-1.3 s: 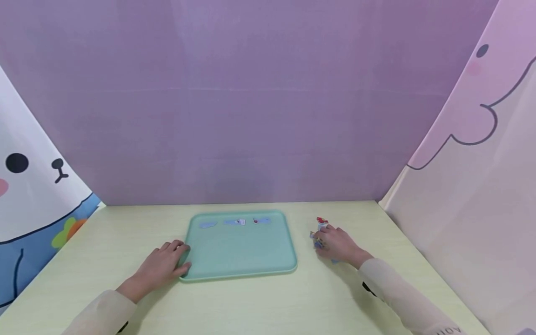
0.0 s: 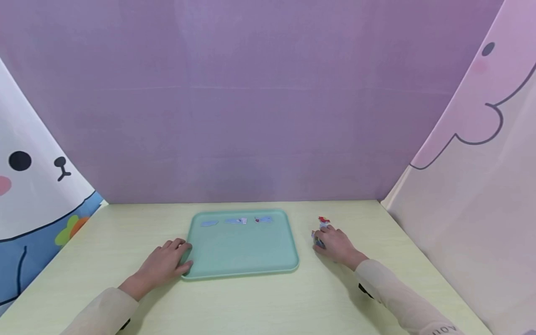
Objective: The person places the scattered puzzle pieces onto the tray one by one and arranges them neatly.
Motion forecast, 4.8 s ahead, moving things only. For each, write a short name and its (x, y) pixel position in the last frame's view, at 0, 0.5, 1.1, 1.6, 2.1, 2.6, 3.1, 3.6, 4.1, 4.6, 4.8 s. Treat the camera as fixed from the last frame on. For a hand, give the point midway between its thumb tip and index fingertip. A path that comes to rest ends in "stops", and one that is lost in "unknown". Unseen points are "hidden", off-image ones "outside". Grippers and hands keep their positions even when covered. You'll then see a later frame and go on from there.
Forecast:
blue puzzle piece with yellow cartoon figure: (319, 241) (319, 240) (319, 239) (318, 240) (317, 239) (315, 237) (309, 233) (291, 234) (270, 239) (244, 240) (236, 239)
right hand: (314, 243) (315, 244) (317, 244) (317, 244) (317, 244) (316, 241) (308, 237) (291, 238) (269, 244) (245, 244) (236, 243)

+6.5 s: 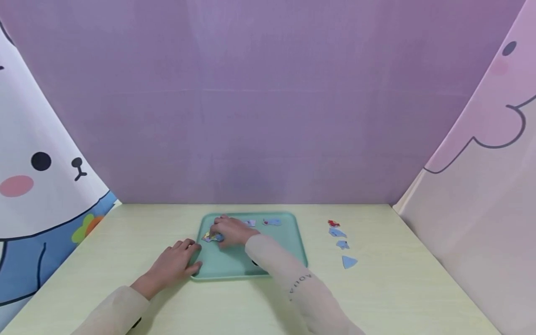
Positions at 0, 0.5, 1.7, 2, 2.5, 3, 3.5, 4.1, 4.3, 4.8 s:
right hand: (213, 242) (211, 241) (230, 240) (241, 243) (263, 245) (290, 250) (317, 254) (340, 263) stops

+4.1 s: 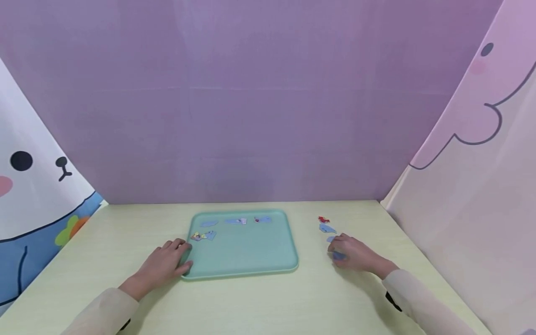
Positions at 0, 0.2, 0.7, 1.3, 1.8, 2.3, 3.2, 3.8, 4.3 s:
triangular blue puzzle piece: (338, 256) (338, 256) (339, 256) (338, 256) (337, 255) (327, 250) (296, 244) (273, 244) (256, 240)
right hand: (330, 258) (332, 260) (333, 260) (333, 259) (331, 258) (322, 253) (290, 248) (267, 248) (250, 243)

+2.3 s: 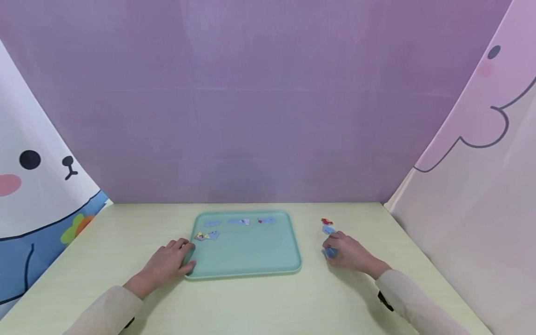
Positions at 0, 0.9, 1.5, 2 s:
triangular blue puzzle piece: (331, 252) (300, 246) (277, 245) (259, 240)
right hand: (325, 255) (293, 249) (270, 249) (253, 243)

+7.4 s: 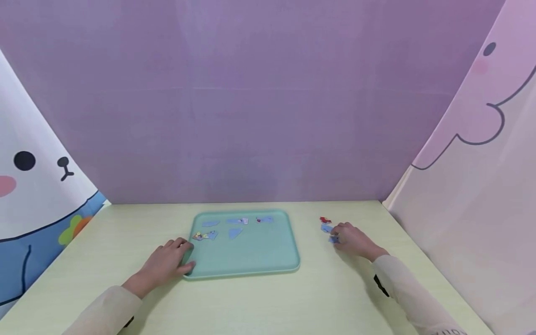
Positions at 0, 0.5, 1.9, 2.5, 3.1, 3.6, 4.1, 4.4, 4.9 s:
star-shaped blue puzzle piece: (334, 240) (333, 240) (333, 240) (332, 237) (318, 237) (300, 236) (282, 233) (272, 232) (266, 231)
right hand: (332, 241) (333, 243) (330, 244) (329, 241) (315, 239) (296, 239) (277, 236) (267, 235) (261, 234)

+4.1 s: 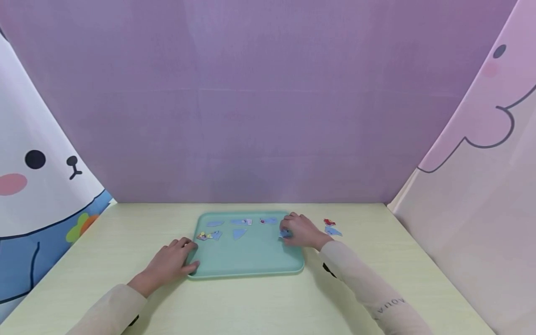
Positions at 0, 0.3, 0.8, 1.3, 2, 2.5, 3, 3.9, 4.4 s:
star-shaped blue puzzle piece: (286, 234) (275, 233) (269, 232) stops
right hand: (280, 237) (271, 236) (265, 235) (263, 234) (262, 232) (272, 231) (291, 227) (322, 230) (329, 232)

